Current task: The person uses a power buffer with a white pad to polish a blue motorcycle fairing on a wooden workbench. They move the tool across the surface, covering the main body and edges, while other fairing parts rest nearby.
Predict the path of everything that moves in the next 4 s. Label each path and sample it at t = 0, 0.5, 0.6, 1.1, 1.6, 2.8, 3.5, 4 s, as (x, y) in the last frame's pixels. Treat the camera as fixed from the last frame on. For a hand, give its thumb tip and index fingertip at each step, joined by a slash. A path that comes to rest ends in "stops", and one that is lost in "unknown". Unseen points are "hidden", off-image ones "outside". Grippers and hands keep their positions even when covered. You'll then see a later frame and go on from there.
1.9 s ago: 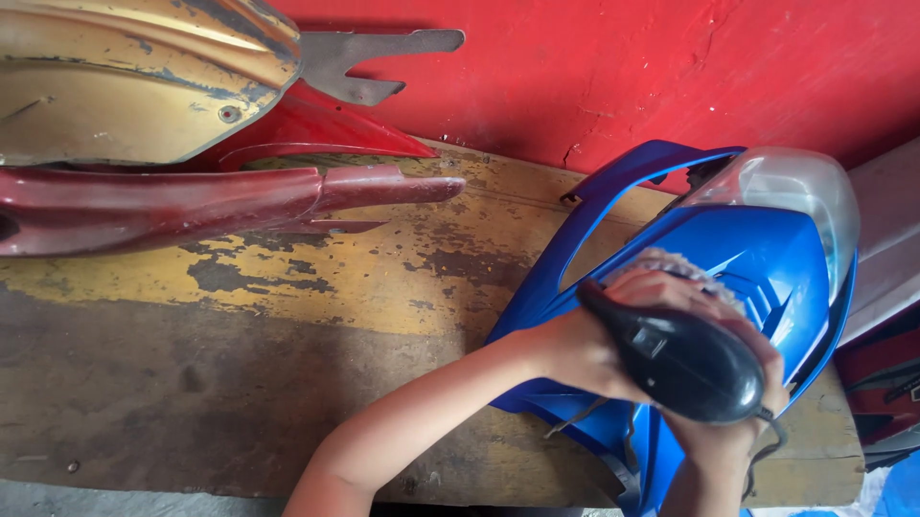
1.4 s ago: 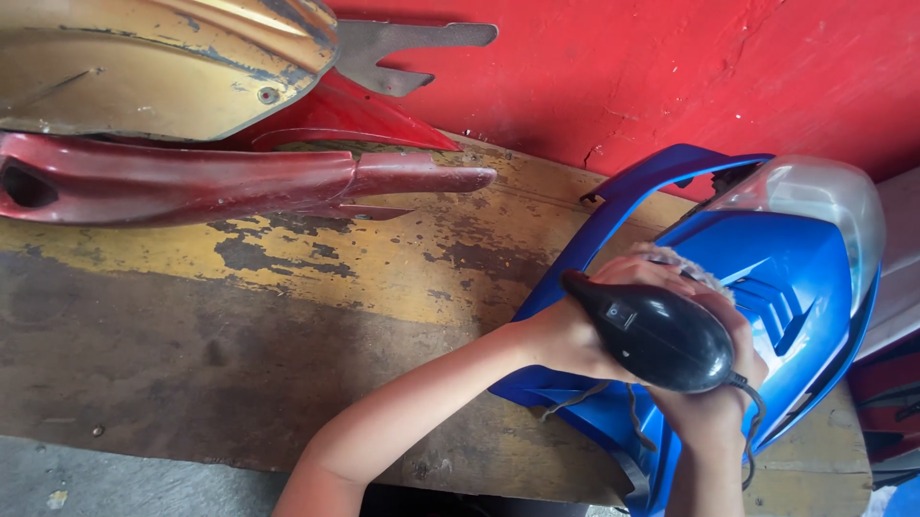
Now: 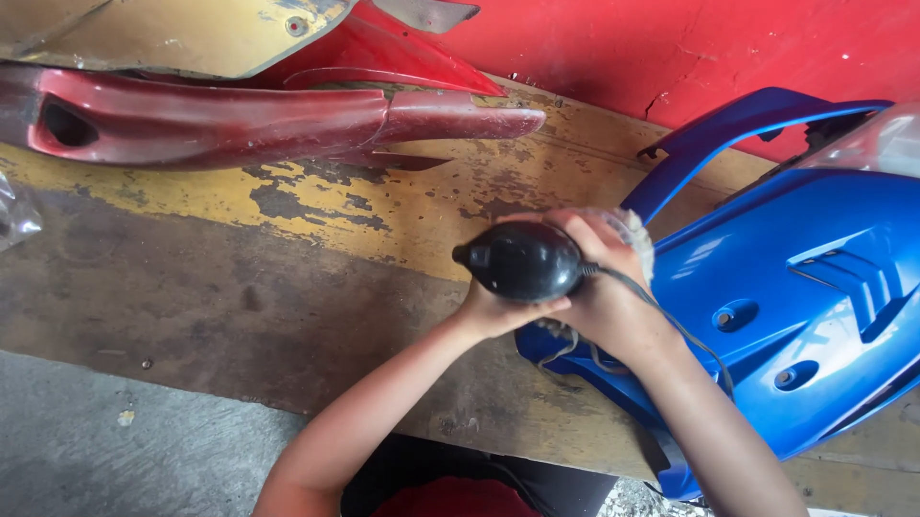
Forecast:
black power buffer with white pad: (553, 261) (535, 271) (542, 291) (546, 327) (546, 361) (802, 450) (836, 514) outside
left hand: (567, 311)/(543, 226) (541, 313)/(526, 257) (548, 336)/(527, 264) (538, 370)/(513, 300) (528, 406)/(506, 346) (776, 501)/(832, 434) outside outside
right hand: (531, 291)/(547, 217) (512, 306)/(518, 237) (524, 314)/(527, 251) (534, 359)/(528, 299) (542, 409)/(538, 344) (765, 475)/(826, 449) outside outside

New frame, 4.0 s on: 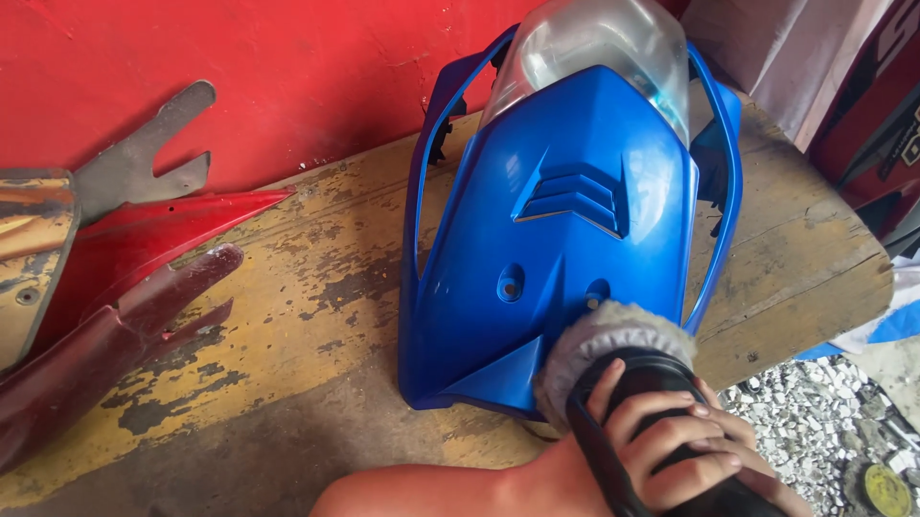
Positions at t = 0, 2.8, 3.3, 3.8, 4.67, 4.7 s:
black power buffer with white pad: (650, 424) (623, 294) (614, 292) (608, 290) (413, 260) (405, 266)
left hand: (702, 461)/(727, 459) (660, 367)/(689, 280) unknown

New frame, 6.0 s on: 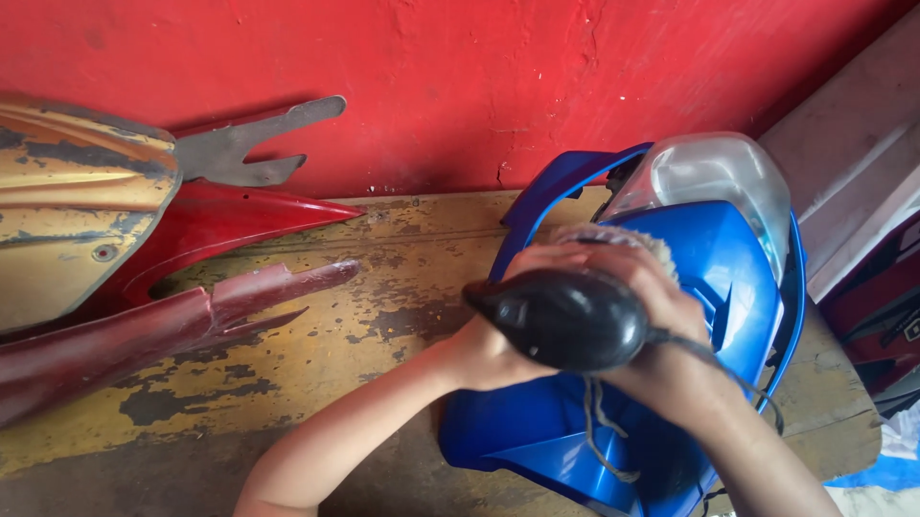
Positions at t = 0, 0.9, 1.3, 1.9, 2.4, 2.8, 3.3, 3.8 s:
black power buffer with white pad: (572, 302) (647, 270) (679, 235) (708, 236) (757, 215) (823, 213) (863, 234) (919, 274)
left hand: (581, 364)/(566, 271) (652, 333)/(652, 215) (687, 294)/(695, 184) (722, 299)/(728, 191) (768, 281)/(782, 218) (838, 278)/(837, 228) (883, 304)/(888, 231) outside
right hand: (555, 351)/(574, 267) (613, 319)/(671, 214) (653, 269)/(731, 179) (678, 271)/(755, 184) (720, 235)/(814, 159) (802, 227)/(909, 172) (835, 242)/outside (888, 285)/outside

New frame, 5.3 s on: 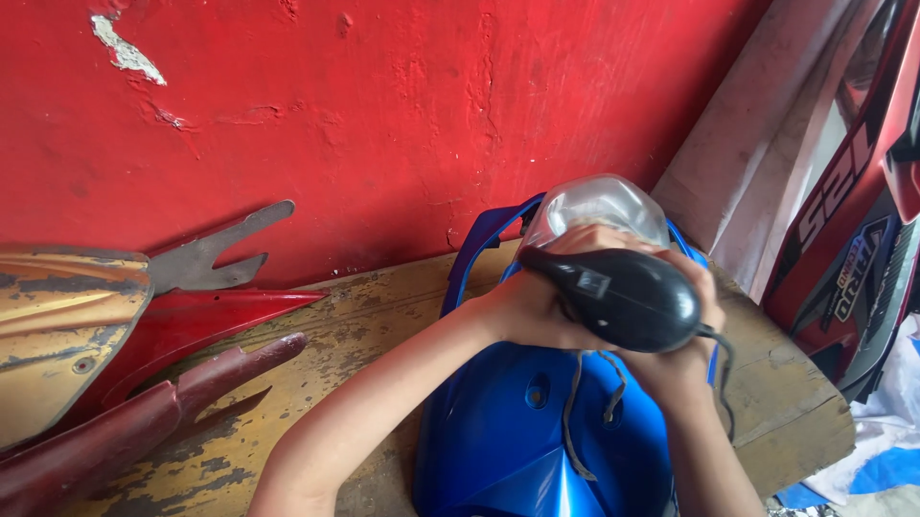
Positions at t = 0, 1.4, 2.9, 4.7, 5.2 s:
black power buffer with white pad: (621, 293) (731, 344) (562, 395) (682, 481) (662, 508)
left hand: (609, 351)/(624, 278) (730, 409)/(749, 320) (573, 448)/(578, 371) outside/(733, 492) outside/(713, 509)
right hand: (592, 323)/(667, 256) (700, 377)/(786, 343) (556, 417)/(591, 369) unknown

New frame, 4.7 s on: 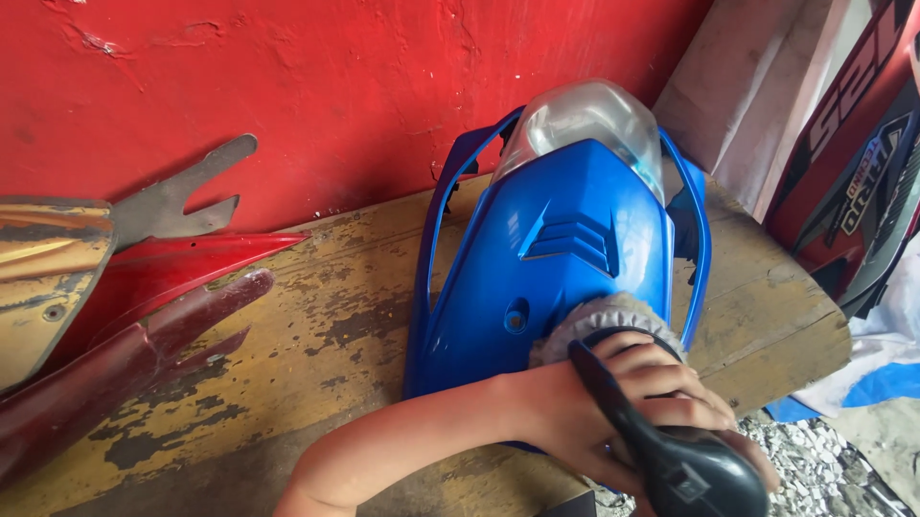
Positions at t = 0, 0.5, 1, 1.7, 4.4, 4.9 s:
black power buffer with white pad: (654, 412) (631, 439) (629, 427) (589, 429) (602, 411) (564, 387)
left hand: (644, 512)/(706, 421) outside/(683, 439) (627, 508)/(659, 412) (582, 506)/(600, 407) (629, 509)/(667, 467) (576, 479)/(616, 445)

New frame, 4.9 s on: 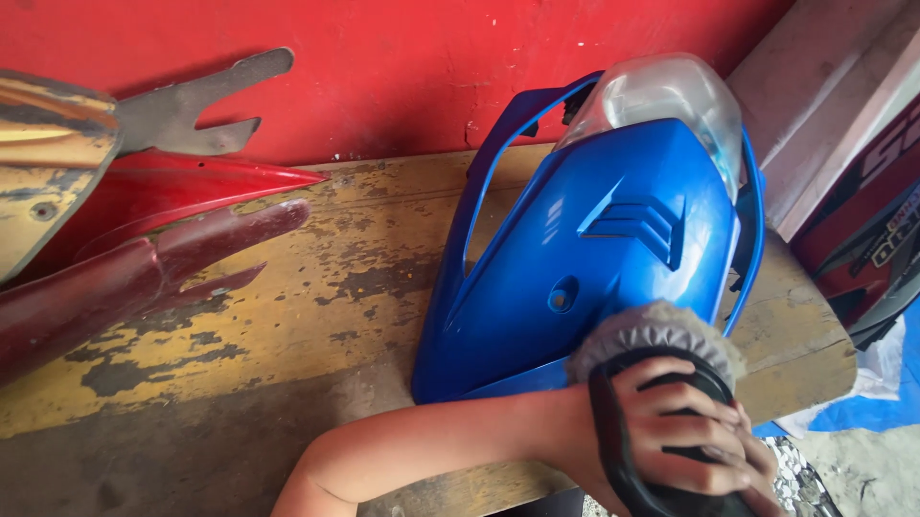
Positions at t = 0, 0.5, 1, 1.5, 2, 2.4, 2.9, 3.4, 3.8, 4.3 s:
black power buffer with white pad: (673, 416) (664, 423) (611, 423) (559, 425) (464, 413) (408, 401) (385, 395) (383, 392) (379, 403) (427, 386)
left hand: outside/(742, 492) (648, 511)/(712, 432) (613, 483)/(622, 393) (573, 471)/(556, 386) (502, 458)/(455, 375) (458, 443)/(407, 369) (406, 453)/(394, 357) (390, 440)/(350, 354) (416, 439)/(388, 409) (444, 422)/(405, 376)

